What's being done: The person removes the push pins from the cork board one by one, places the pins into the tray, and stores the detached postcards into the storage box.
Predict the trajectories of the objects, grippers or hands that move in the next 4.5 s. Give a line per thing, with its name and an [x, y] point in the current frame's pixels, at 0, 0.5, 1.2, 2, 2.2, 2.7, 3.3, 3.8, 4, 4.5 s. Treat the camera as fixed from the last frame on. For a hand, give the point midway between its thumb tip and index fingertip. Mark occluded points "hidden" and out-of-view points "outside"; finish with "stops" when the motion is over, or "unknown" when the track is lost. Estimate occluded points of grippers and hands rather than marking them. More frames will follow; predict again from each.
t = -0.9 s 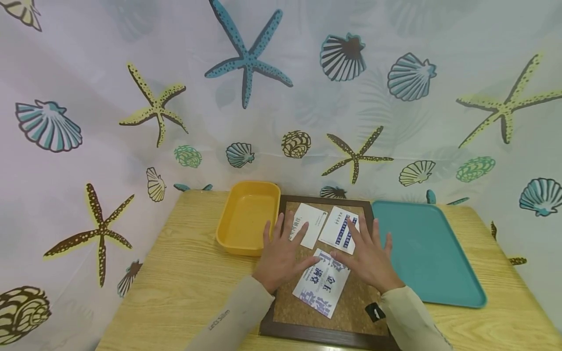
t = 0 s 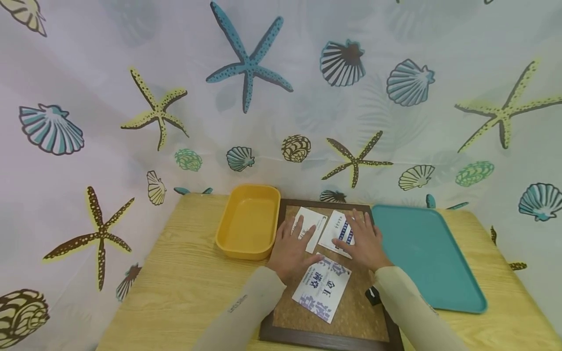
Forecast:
left hand: [318, 238] [318, 238] [312, 240] [308, 239] [308, 239] [305, 240] stops
right hand: [339, 224] [339, 220] [336, 219] [331, 216] [329, 216] [328, 217] [324, 217] stops

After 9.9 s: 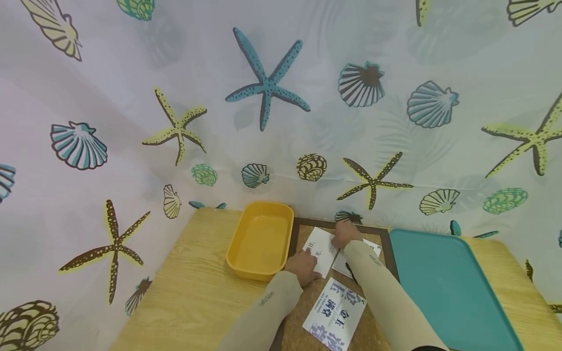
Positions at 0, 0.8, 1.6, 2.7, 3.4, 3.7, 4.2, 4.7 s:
right hand: [335, 237] [337, 237] [336, 234] [338, 234] [338, 236] [338, 236] [341, 235] [350, 233]

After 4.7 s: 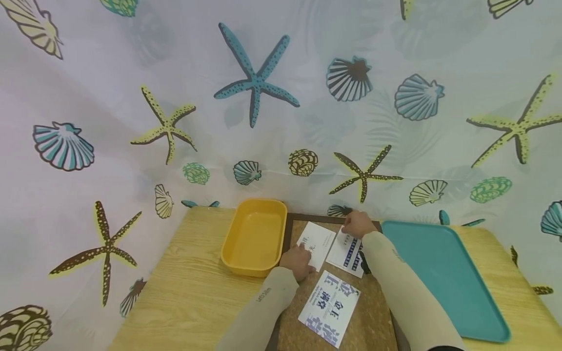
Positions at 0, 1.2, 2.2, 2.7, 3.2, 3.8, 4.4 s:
right hand: [343, 227] [371, 232] [405, 247] [414, 254] [417, 255] stops

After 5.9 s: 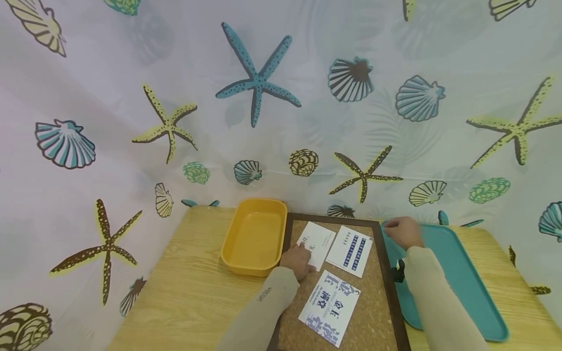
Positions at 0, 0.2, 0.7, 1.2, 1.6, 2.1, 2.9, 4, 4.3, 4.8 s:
right hand: [382, 226] [376, 225] [359, 224] [345, 223] [339, 227] [335, 230] [336, 230] [335, 228] [334, 228] [331, 232]

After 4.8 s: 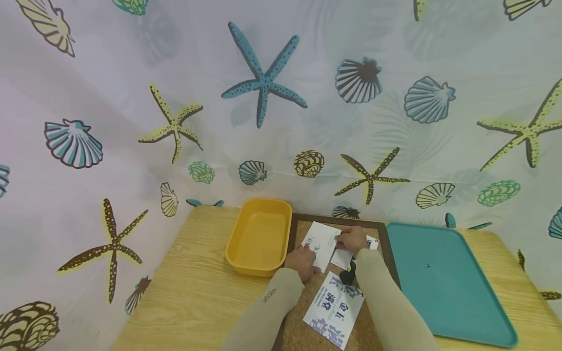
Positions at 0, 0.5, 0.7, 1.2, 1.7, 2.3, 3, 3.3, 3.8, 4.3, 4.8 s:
left hand: [316, 259] [317, 259] [317, 259] [316, 260] [320, 249] [319, 246] [304, 244] [298, 243] [289, 242] [280, 244] [272, 246]

